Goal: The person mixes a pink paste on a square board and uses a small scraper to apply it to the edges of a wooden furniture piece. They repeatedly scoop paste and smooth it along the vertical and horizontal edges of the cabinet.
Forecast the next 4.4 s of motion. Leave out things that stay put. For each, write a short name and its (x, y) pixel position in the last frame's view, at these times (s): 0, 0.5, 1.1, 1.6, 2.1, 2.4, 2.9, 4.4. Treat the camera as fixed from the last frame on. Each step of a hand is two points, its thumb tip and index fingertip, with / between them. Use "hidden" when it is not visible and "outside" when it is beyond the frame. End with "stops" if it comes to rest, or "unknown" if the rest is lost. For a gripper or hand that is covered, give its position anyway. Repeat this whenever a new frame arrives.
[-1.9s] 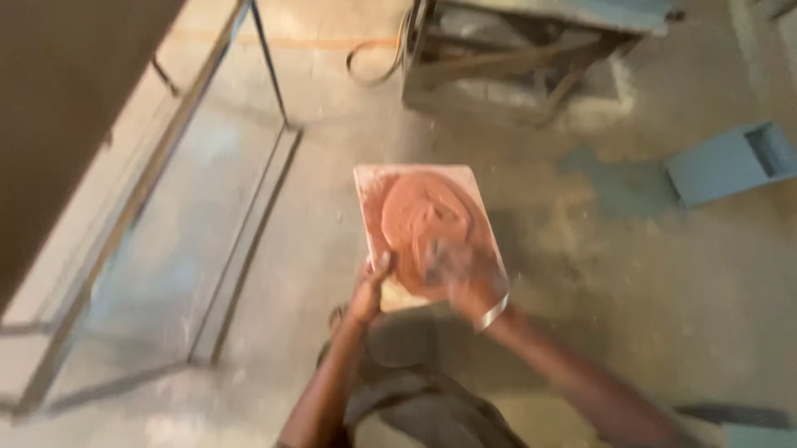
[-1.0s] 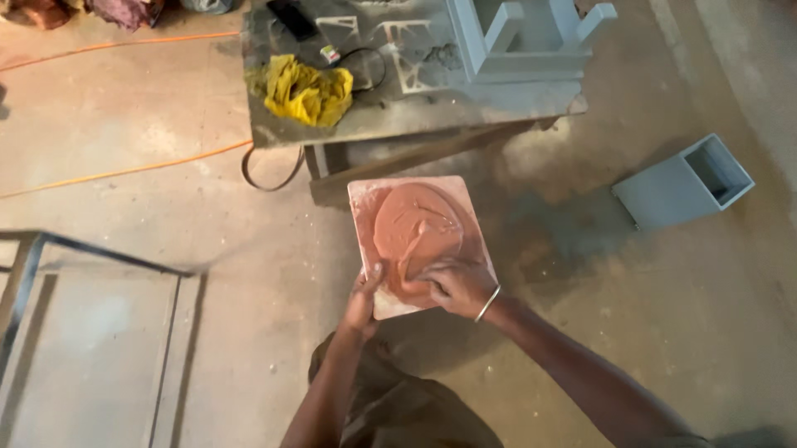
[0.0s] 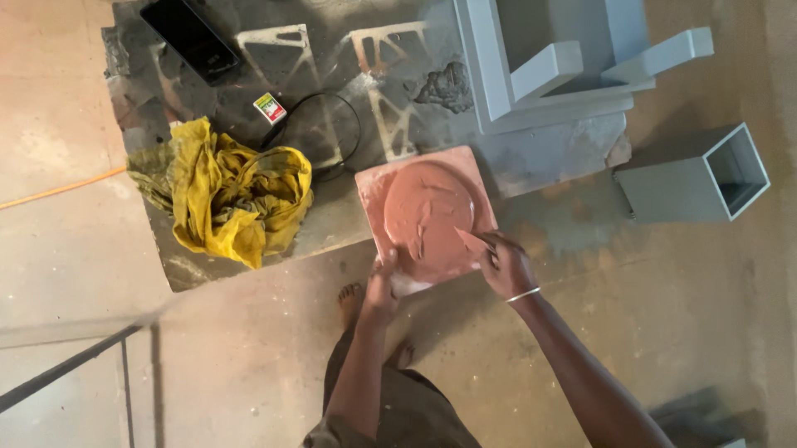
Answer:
square board with pink paste: (427, 219) (419, 202) (423, 205) (426, 204) (413, 191) stops
small flat scraper: (473, 243) (436, 248) (406, 149) (424, 183) (430, 151) (390, 174) (454, 172) (375, 163)
black neckband earphones: (314, 132) (314, 132) (314, 132) (314, 132) (314, 132) (310, 119) (268, 83) (268, 83)
left hand: (391, 258)/(405, 254) (371, 245)/(381, 248) (387, 260)/(392, 262) (388, 254)/(393, 268) (366, 177)/(356, 154) (311, 94)/(315, 104) (381, 257)/(370, 248) (367, 252)/(358, 220)
right hand: (486, 253)/(478, 237) (440, 264)/(430, 241) (408, 161)/(400, 152) (424, 206)/(416, 197) (431, 159)/(432, 149) (392, 180)/(384, 171) (468, 171)/(477, 172) (382, 178)/(378, 176)

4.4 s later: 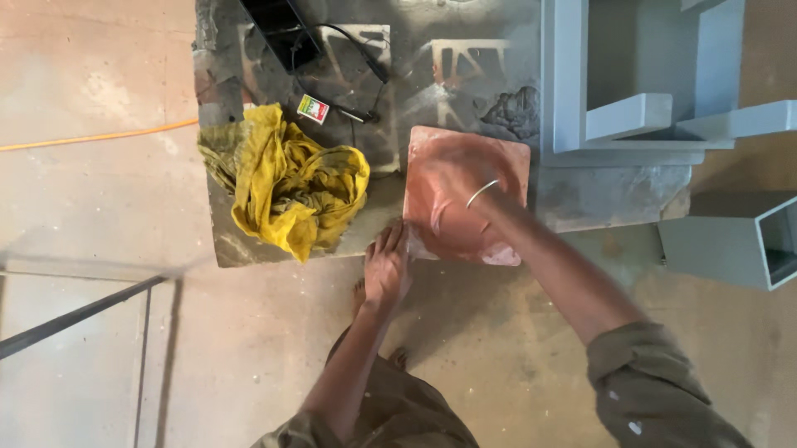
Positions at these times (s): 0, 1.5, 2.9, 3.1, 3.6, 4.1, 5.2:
small flat scraper: (430, 168) (448, 229) (470, 233) (451, 250) (98, 257) outside outside
left hand: (405, 255)/(403, 223) (404, 247)/(406, 222) (400, 245)/(401, 220) (381, 263)/(378, 249) outside outside outside
right hand: (434, 185)/(430, 181) (453, 247)/(448, 238) (470, 242)/(469, 226) (447, 253)/(455, 250) (114, 263)/(111, 250) outside outside

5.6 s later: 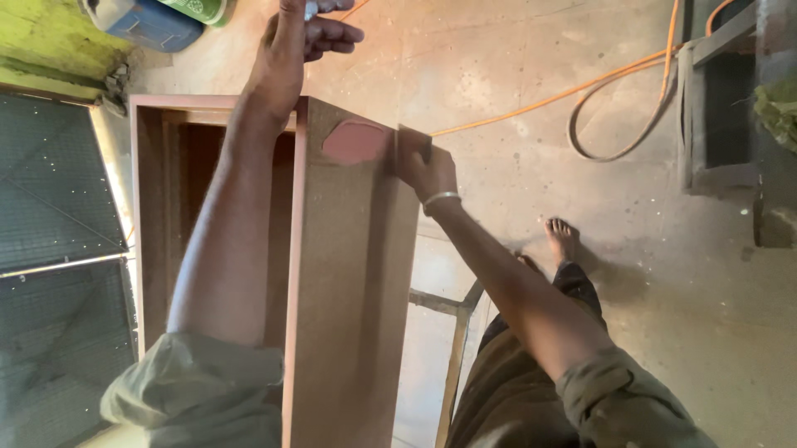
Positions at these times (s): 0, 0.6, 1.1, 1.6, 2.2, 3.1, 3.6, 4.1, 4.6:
small flat scraper: (412, 148) (441, 125) (402, 174) (398, 133) (426, 148) (441, 156) (436, 148) (432, 168) (426, 156)
left hand: outside/(342, 7) (354, 14)/(365, 23) (407, 51)/(373, 52) (391, 51)/(378, 37) (406, 59)/(377, 54) unknown
right hand: (419, 150)/(419, 156) (440, 126)/(436, 121) (419, 180)/(413, 163) (413, 123)/(411, 140) (423, 141)/(426, 164) (449, 172)/(441, 154) (449, 168)/(439, 149) (439, 193)/(434, 178) (445, 178)/(437, 163)

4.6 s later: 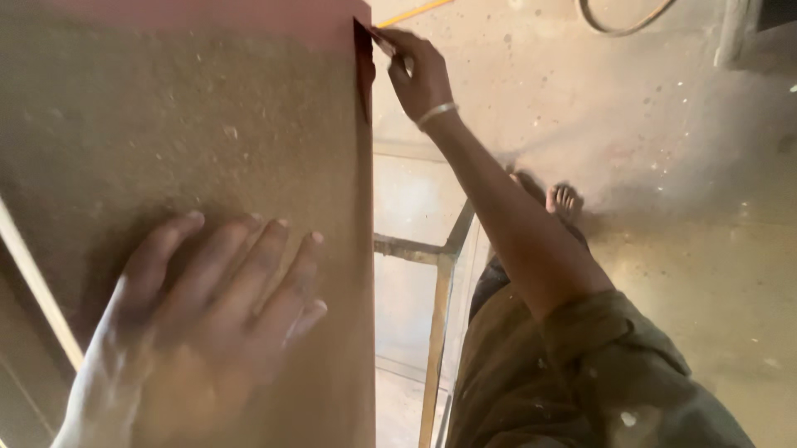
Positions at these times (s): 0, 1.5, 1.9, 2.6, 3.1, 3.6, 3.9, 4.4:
small flat scraper: (371, 37) (407, 193) (388, 212) (386, 229) (404, 252) (402, 271) (380, 292) (373, 266)
left hand: (308, 312)/(291, 242) (318, 441)/(297, 400) (314, 441)/(299, 405) (318, 443)/(303, 407) (316, 444)/(310, 417) outside outside/(334, 422) outside/(341, 447)
right hand: (403, 72)/(390, 47) (406, 217)/(400, 201) (392, 210)/(384, 208) (389, 224)/(393, 225) (411, 256)/(412, 251) (402, 272)/(397, 258) (388, 301)/(383, 282) (391, 289)/(375, 274)

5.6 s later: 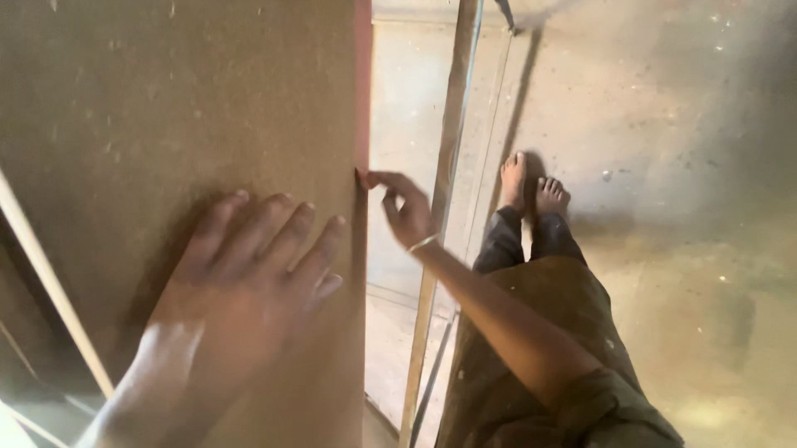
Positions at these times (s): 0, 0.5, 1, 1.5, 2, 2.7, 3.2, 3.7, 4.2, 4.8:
small flat scraper: (366, 179) (390, 189) (368, 266) (374, 265) (365, 271) (388, 235) (376, 318) (383, 280) (399, 361) outside
left hand: (319, 291)/(330, 228) (324, 339)/(337, 280) (332, 397)/(342, 341) (333, 422)/(344, 365) (334, 434)/(342, 379) outside/(348, 394) (342, 433)/(343, 395) (352, 441)/(346, 407) (352, 406)/(343, 381) (711, 397)/(713, 360)
right hand: (394, 190)/(378, 170) (398, 204)/(388, 182) (392, 268)/(376, 252) (388, 273)/(382, 250) (388, 284)/(374, 267) (397, 264)/(393, 248) (391, 330)/(382, 315) (395, 306)/(387, 286) (410, 371)/(403, 355) outside

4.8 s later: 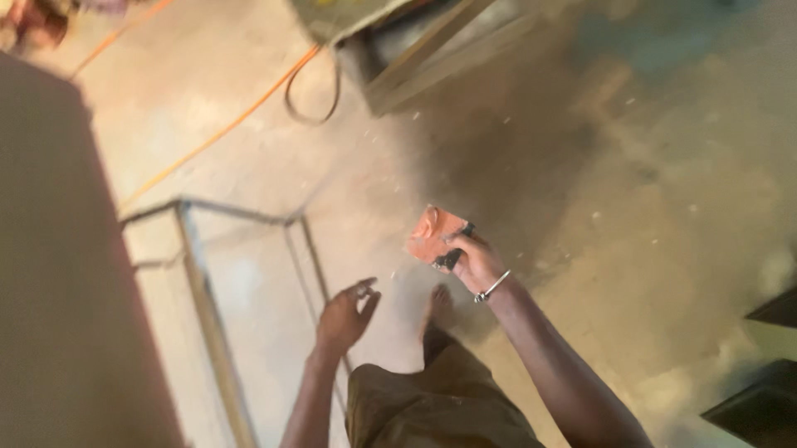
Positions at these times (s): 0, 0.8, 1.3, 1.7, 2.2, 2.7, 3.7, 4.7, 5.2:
small flat scraper: (438, 238) outside outside outside outside (452, 11) outside outside outside
left hand: (375, 294)/(371, 278) outside outside outside outside (377, 108)/(379, 100) outside outside outside
right hand: (450, 236)/(445, 231) outside outside outside outside (469, 16)/(463, 10) outside outside outside

